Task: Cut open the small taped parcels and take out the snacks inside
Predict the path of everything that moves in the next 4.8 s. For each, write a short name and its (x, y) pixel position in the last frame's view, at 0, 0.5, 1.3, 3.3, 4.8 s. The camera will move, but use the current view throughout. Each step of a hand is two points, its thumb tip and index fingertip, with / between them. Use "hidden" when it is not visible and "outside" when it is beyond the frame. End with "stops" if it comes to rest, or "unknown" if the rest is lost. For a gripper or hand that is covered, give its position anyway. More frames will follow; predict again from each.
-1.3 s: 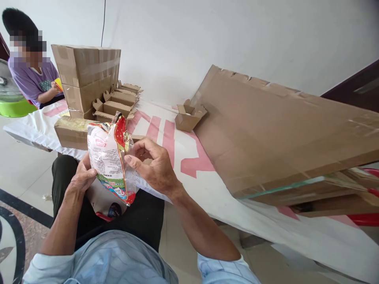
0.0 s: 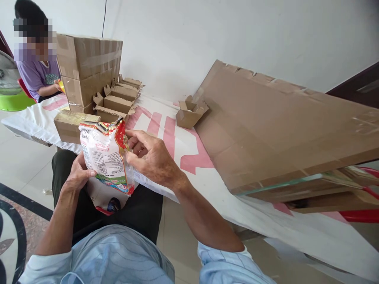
red and white snack bag: (107, 156) (113, 159) (108, 153) (93, 149) hidden
small brown cardboard box: (144, 147) (144, 147) (144, 147) (147, 137) (151, 146)
left hand: (97, 174)/(98, 150) (103, 176)/(106, 156) (104, 178)/(103, 156) (92, 162)/(88, 149) (126, 157)/(125, 146)
right hand: (126, 155)/(118, 137) (131, 155)/(129, 145) (125, 167)/(122, 158) (164, 145)/(165, 150) (161, 175)/(157, 171)

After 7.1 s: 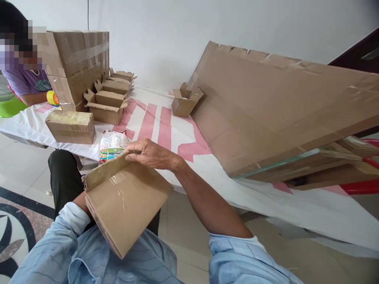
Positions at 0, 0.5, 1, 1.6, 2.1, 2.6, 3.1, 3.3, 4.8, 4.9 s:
small brown cardboard box: (127, 201) (127, 193) (126, 207) (127, 206) (129, 204) (129, 209) (130, 205) (129, 204) (128, 201) (132, 202)
strip of clear packing tape: (107, 170) (123, 169) (125, 181) (123, 179) (122, 175) (123, 177) (123, 177) (120, 173) (125, 172) (125, 175)
right hand: (125, 158)/(125, 159) (136, 169)/(146, 170) (131, 179)/(126, 180) (129, 171)/(128, 177) (128, 168)/(127, 175) (130, 168)/(129, 175) (130, 170)/(126, 176) (134, 174)/(129, 181) (141, 169)/(144, 176) (138, 171)/(143, 179)

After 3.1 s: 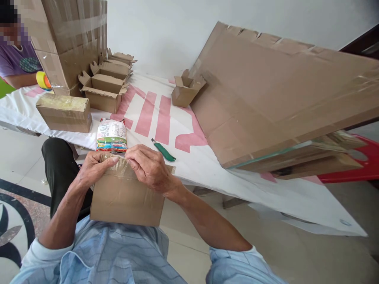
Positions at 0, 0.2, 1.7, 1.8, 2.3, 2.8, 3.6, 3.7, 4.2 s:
strip of clear packing tape: (121, 166) (118, 162) (123, 161) (123, 164) (124, 168) (124, 169) (125, 169) stops
left hand: (123, 159)/(107, 171) (118, 156)/(107, 166) (107, 154)/(103, 154) (112, 157)/(110, 152) (125, 161)/(123, 158) (124, 162)/(119, 162) (120, 160)/(118, 165) (119, 159)/(118, 165) (120, 162)/(121, 170)
right hand: (128, 158)/(124, 165) (133, 163)/(127, 169) (141, 157)/(142, 165) (138, 159)/(141, 168) (132, 159)/(134, 168) (129, 161)/(133, 169) (129, 158)/(147, 169) (130, 157)/(146, 169) (131, 157)/(149, 168)

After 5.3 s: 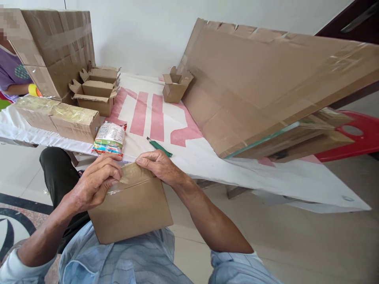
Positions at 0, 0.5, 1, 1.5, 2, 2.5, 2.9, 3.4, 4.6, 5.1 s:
small brown cardboard box: (131, 204) (146, 207) (157, 201) (142, 188) (130, 189) (122, 187) (124, 183) (124, 181) (182, 124) (186, 124)
strip of clear packing tape: (121, 181) (129, 182) (137, 173) (125, 175) (122, 174) (115, 176) (112, 188) (103, 196) (157, 162) (161, 150)
left hand: (119, 179)/(119, 184) (128, 181)/(125, 186) (134, 172)/(133, 175) (130, 170)/(126, 172) (130, 164)/(130, 165) (131, 164)/(117, 170) (132, 174)/(113, 175) (130, 170)/(114, 176) (181, 110)/(178, 108) (165, 112)/(172, 102)
right hand: (131, 160)/(149, 169) (150, 158)/(159, 169) (161, 152)/(169, 163) (142, 153)/(146, 161) (126, 173)/(125, 176) (123, 175)/(119, 182) (120, 192)/(115, 195) (100, 214)/(101, 221) (177, 163)/(164, 163) (174, 151)/(166, 153)

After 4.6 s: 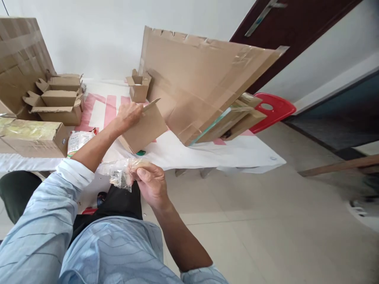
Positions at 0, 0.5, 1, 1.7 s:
strip of clear packing tape: (120, 172) (126, 158) (125, 164) (101, 166)
left hand: (141, 115)/(140, 112) (129, 118)/(133, 108) (126, 170)/(119, 170) (92, 169)/(86, 171)
right hand: (136, 171)/(129, 171) (136, 157)/(132, 159) (131, 159)/(130, 165) (109, 160)/(110, 165)

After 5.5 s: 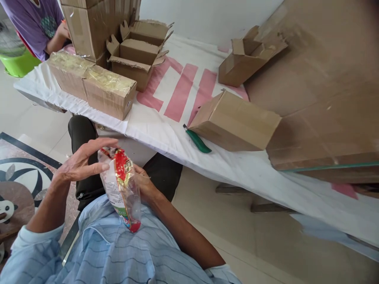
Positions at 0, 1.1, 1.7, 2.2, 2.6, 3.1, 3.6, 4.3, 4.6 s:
red and white snack bag: (120, 186) (131, 154) (158, 130) (178, 120) (179, 124) (179, 123) (177, 125) (177, 117) (176, 117)
strip of clear packing tape: hidden (153, 155) (181, 127) (191, 124) (199, 127) (221, 121) (233, 120) (190, 145) (193, 140)
left hand: (108, 166)/(110, 141) (115, 131)/(114, 133) (152, 111)/(155, 110) (159, 108)/(161, 113) (152, 118)/(160, 124) (154, 112)/(153, 116) (156, 109)/(150, 112) (158, 98)/(148, 101) (158, 99)/(154, 99)
right hand: (123, 172)/(122, 171) (153, 164)/(164, 151) (175, 132)/(184, 126) (188, 128)/(197, 121) (188, 131)/(194, 127) (222, 115)/(213, 122) (245, 112)/(231, 121) (201, 132)/(200, 136) (202, 127)/(200, 132)

